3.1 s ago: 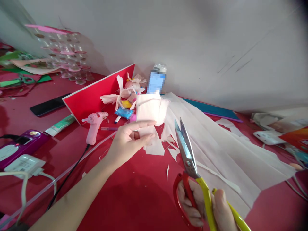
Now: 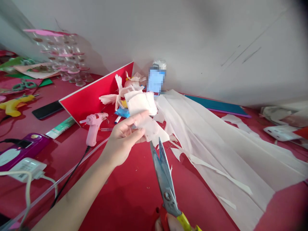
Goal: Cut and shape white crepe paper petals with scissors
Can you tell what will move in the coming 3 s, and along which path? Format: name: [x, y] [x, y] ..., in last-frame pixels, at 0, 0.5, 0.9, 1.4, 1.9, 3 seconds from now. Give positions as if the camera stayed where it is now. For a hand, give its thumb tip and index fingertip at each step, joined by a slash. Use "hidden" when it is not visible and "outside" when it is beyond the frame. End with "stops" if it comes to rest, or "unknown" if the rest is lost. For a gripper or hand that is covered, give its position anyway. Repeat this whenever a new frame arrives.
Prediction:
scissors with yellow and red handles: hidden hidden hidden [206, 141] [222, 136] [184, 151]
bunch of white crepe paper pieces: [145, 114] [148, 120] [149, 121] [165, 156] [164, 169] [160, 184]
left hand: [148, 127]/[149, 112] [145, 131]/[149, 114] [146, 131]/[153, 120] [154, 169]/[172, 157] [148, 174]/[166, 178] [145, 182]/[165, 192]

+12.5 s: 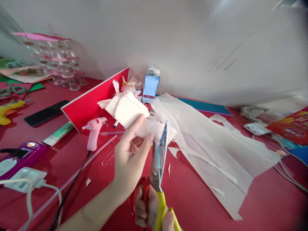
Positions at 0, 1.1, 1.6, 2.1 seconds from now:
bunch of white crepe paper pieces: [134, 116] [138, 117] [139, 118] [142, 121]
left hand: [153, 134]/[142, 113] [154, 136]/[143, 119] [155, 135]/[144, 119] [156, 137]/[147, 122]

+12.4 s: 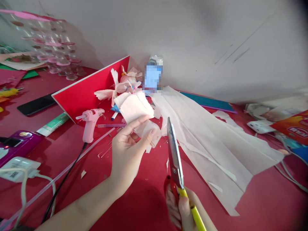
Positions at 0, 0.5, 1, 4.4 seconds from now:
bunch of white crepe paper pieces: [140, 115] [147, 112] stops
left hand: [154, 129]/[147, 116] [158, 133]/[153, 115] [162, 135]/[158, 115] [160, 135]/[154, 116]

